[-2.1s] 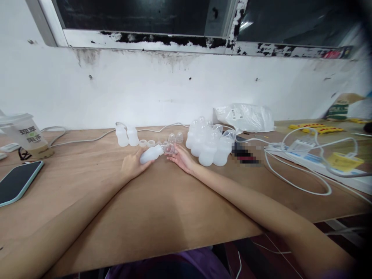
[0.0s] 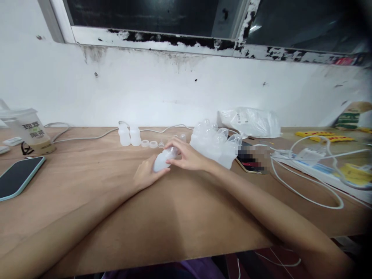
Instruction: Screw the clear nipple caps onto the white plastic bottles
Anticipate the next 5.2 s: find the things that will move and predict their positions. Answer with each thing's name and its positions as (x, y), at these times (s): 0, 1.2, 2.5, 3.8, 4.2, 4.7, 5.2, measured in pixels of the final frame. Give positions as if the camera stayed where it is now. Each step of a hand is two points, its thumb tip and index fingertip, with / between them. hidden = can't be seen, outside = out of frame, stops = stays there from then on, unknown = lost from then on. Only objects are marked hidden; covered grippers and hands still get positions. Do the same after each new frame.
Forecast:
white plastic baby bottle: (162, 161) (189, 145) stops
clear dome cap: (173, 153) (192, 132) stops
white screw ring: (153, 144) (153, 144) (152, 159) (155, 160) (159, 162) stops
clear silicone nipple: (161, 145) (161, 145) (161, 159) (170, 156) (161, 160) (161, 163) (160, 163)
left hand: (169, 168)/(164, 158) (156, 173)/(157, 161) (154, 166)/(155, 159) (156, 167)/(154, 157) (160, 167)/(156, 159) (159, 164)/(159, 162) (158, 165)/(158, 163)
right hand: (167, 163)/(164, 151) (158, 178)/(154, 166) (162, 156)/(160, 156) (170, 160)/(166, 154) (164, 163)/(161, 147) (164, 163)/(163, 162) (162, 165)/(159, 162)

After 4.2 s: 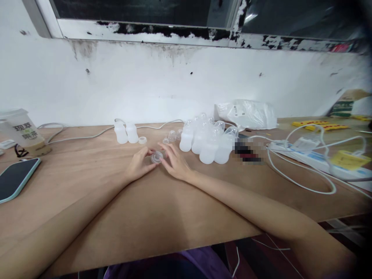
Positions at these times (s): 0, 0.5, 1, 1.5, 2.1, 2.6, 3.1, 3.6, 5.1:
right hand: (162, 159)/(158, 143) (162, 159)/(161, 158) (160, 161)/(157, 158) (161, 160)/(157, 157) (160, 163)/(155, 156) (160, 160)/(155, 154) (158, 157)/(156, 159) (158, 158)/(155, 158) (159, 163)/(154, 156)

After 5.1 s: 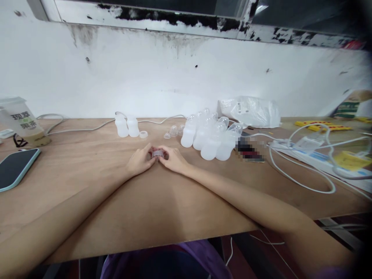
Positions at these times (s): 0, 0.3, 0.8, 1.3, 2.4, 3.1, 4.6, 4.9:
white plastic baby bottle: (133, 127) (133, 127) (133, 127) (133, 127) (133, 127) (147, 144) (153, 154) (153, 152)
white screw ring: (158, 153) (157, 154) (158, 154) (157, 154) (165, 148) (166, 144) (165, 152) (164, 151)
clear silicone nipple: (158, 156) (157, 156) (158, 156) (157, 156) (164, 153) (167, 143) (169, 151) (169, 150)
left hand: (157, 157)/(156, 152) (155, 157)/(155, 153) (156, 157)/(156, 153) (156, 155)/(157, 152) (139, 124)/(137, 106) (150, 144)/(148, 134) (155, 160)/(154, 147) (155, 158)/(154, 145)
right hand: (160, 158)/(155, 150) (161, 157)/(153, 149) (160, 158)/(154, 150) (161, 155)/(153, 149) (165, 149)/(159, 139) (167, 142)/(165, 137) (165, 149)/(167, 153) (168, 148)/(164, 149)

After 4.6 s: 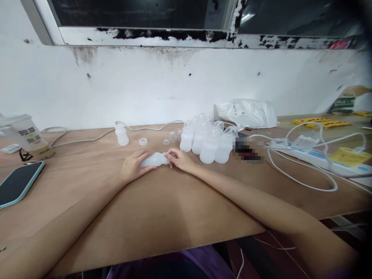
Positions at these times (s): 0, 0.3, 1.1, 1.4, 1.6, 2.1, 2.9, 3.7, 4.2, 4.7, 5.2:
white plastic baby bottle: (153, 160) (152, 159) (153, 160) (153, 160) (153, 159) (154, 161) (156, 161) (143, 148) (144, 148) (143, 148) (148, 153)
white screw ring: (164, 158) (164, 157) (165, 158) (165, 157) (164, 156) (165, 158) (166, 160) (149, 139) (151, 140) (150, 141) (156, 145)
clear silicone nipple: (169, 157) (169, 156) (169, 158) (169, 157) (170, 155) (170, 157) hidden (152, 134) (154, 135) (154, 136) (161, 141)
clear dome cap: (179, 136) (179, 136) (179, 136) (179, 136) (179, 136) (179, 136) (179, 136) (179, 136) (179, 136) (173, 146) (166, 158)
left hand: (155, 167)/(154, 153) (155, 165)/(153, 152) (155, 166)/(154, 153) (156, 166)/(154, 153) (155, 165)/(153, 152) (156, 167)/(153, 154) (154, 165)/(154, 155) (146, 152)/(138, 146) (148, 153)/(140, 147) (147, 152)/(139, 147) (151, 157)/(144, 150)
right hand: (165, 155)/(167, 159) (167, 154)/(164, 155) (164, 159)/(163, 158) (167, 152)/(163, 157) (164, 161)/(162, 153) (163, 166)/(162, 155) (163, 151)/(166, 165) (164, 134)/(168, 129) (156, 135)/(159, 133) unknown

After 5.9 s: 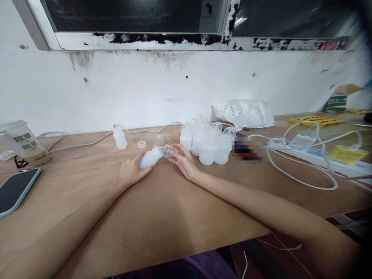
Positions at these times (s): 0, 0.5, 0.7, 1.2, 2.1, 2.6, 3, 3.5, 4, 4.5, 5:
white plastic baby bottle: (149, 159) (151, 161) (152, 161) (154, 165) (184, 153) (190, 153) stops
white screw ring: (158, 153) (161, 155) (162, 156) (163, 159) hidden hidden (193, 139) stops
clear silicone nipple: (162, 150) (166, 152) (167, 152) (168, 156) hidden hidden hidden hidden hidden hidden hidden
white screw ring: (142, 144) (142, 144) (142, 144) (142, 144) (142, 144) (142, 144) (142, 144) (142, 144) (147, 155) (150, 163) (148, 157)
clear silicone nipple: (155, 147) (155, 147) (155, 147) (155, 147) (155, 147) (155, 147) (155, 147) (155, 147) (155, 152) (160, 163) (164, 155)
clear dome cap: (167, 151) (168, 152) (168, 153) (169, 156) hidden hidden (194, 134) stops
left hand: (153, 165)/(145, 156) (154, 167)/(147, 155) (154, 168)/(147, 156) (158, 172)/(153, 161) (159, 173)/(160, 165) (160, 173)/(162, 164) (151, 171)/(152, 159) (144, 156)/(143, 148) (150, 156)/(151, 153) (157, 166)/(152, 161) (152, 161)/(150, 150)
right hand: (173, 152)/(173, 147) (171, 153)/(171, 146) (168, 155)/(167, 147) (166, 164)/(166, 152) (180, 147)/(183, 132) (183, 142)/(183, 130) (154, 177)/(153, 164) (156, 161)/(155, 150) (155, 150)/(155, 151) (159, 166)/(161, 162) (163, 156)/(161, 151)

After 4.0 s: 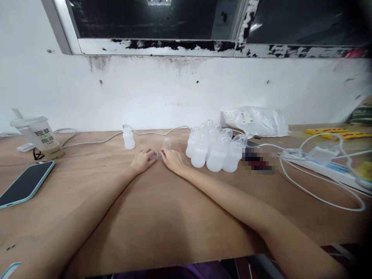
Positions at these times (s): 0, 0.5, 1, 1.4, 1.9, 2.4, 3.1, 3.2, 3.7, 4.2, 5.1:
white screw ring: (153, 156) (156, 164) (155, 159) (157, 158) (160, 162) stops
clear silicone nipple: (161, 154) (166, 165) (170, 157) (172, 154) (164, 160) (164, 162) (162, 164) (162, 165) (162, 165) (162, 165) (162, 161)
left hand: (156, 158)/(157, 154) (162, 168)/(157, 162) (158, 163)/(157, 152) (159, 162)/(159, 152) (162, 167)/(163, 156) (163, 169)/(164, 156) (161, 166)/(160, 164) (161, 168)/(159, 164) (160, 168)/(160, 165) (159, 167)/(160, 165) (160, 161)/(159, 160)
right hand: (162, 152)/(162, 153) (165, 168)/(166, 164) (169, 158)/(167, 153) (171, 158)/(171, 150) (165, 167)/(161, 157) (165, 160)/(163, 159) (164, 168)/(162, 164) (164, 170)/(161, 165) (164, 169)/(161, 165) (166, 169)/(162, 164) (165, 160)/(163, 160)

